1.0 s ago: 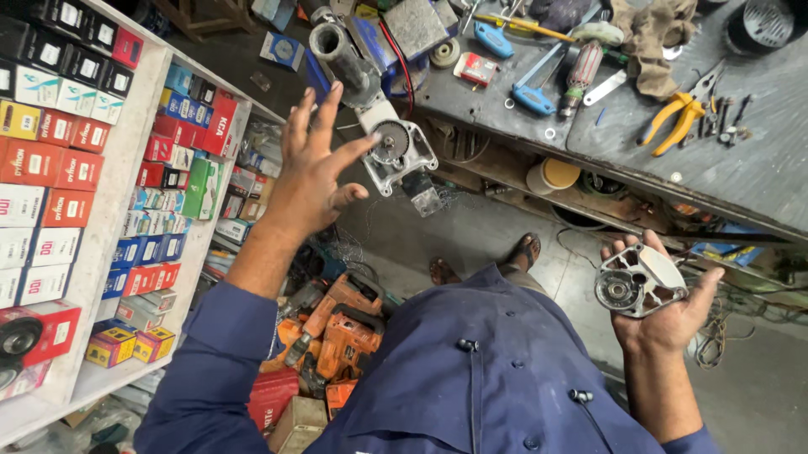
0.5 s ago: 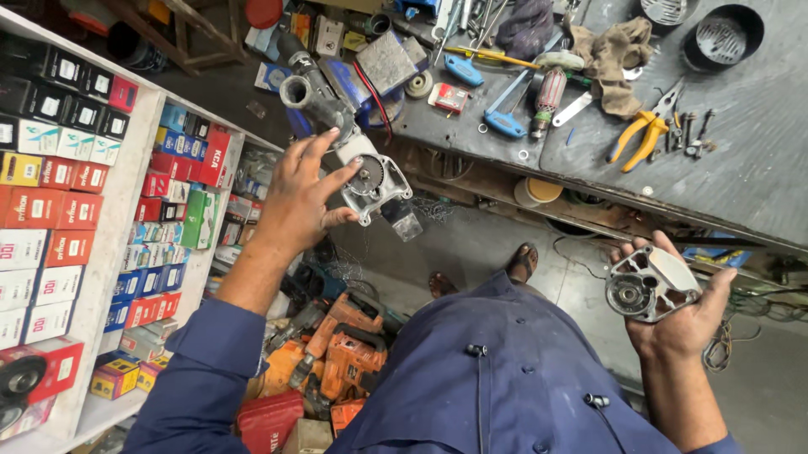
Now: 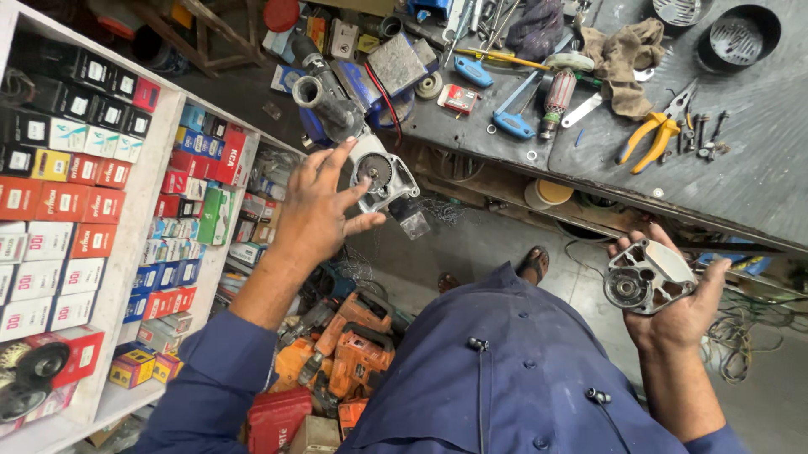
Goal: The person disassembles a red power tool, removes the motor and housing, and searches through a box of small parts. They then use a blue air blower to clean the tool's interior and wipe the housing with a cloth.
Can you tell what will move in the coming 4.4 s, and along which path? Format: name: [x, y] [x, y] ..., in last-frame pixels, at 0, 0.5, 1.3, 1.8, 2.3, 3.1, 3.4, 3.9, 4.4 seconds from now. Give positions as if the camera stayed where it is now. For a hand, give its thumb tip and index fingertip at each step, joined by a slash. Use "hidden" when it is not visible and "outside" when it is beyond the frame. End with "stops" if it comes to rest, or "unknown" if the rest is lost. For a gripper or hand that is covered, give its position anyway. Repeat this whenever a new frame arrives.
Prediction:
silver metal gear housing cover: [648, 277] [647, 282] [632, 285] [659, 284] outside outside outside stops
brown cloth rag: [624, 61] [624, 61] [624, 61] [624, 61] [624, 61] [618, 54] outside outside outside
left hand: [379, 220]/[362, 183] [374, 179]/[363, 169] [377, 179]/[366, 169] [366, 202]/[362, 172] [534, 165]/[521, 128] [632, 75]/[620, 69] [798, 147]/outside outside outside
right hand: [736, 265]/[650, 232] [736, 272]/[652, 236] [715, 274]/[639, 243] [743, 282]/[664, 240] outside/[773, 186] [805, 150]/outside outside outside outside

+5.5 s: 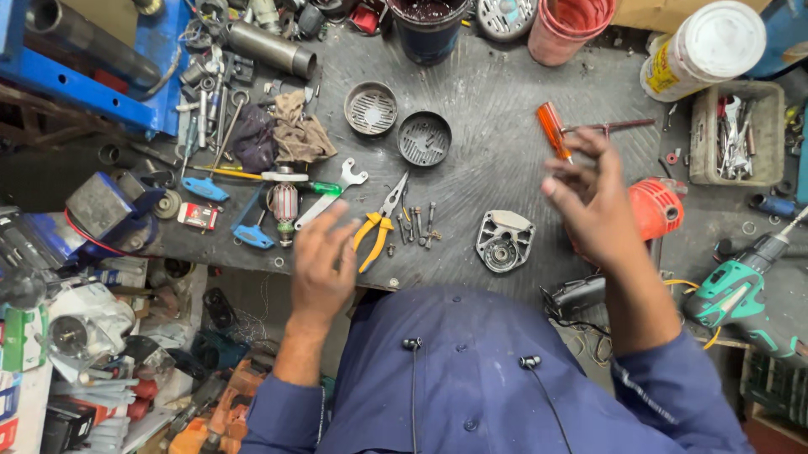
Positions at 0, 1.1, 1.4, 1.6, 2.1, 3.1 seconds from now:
silver metal gear housing cover: [504, 241] [483, 261] [491, 257] [501, 254] [487, 257] [483, 251]
left hand: [350, 244]/[355, 225] [397, 285]/[391, 256] [400, 286]/[398, 257] [407, 283]/[403, 251] [445, 301]/[449, 265] [429, 289]/[433, 259]
right hand: [547, 188]/[580, 135] [499, 279]/[516, 198] [498, 272]/[520, 193] [497, 277]/[534, 191] [478, 289]/[526, 202] unknown

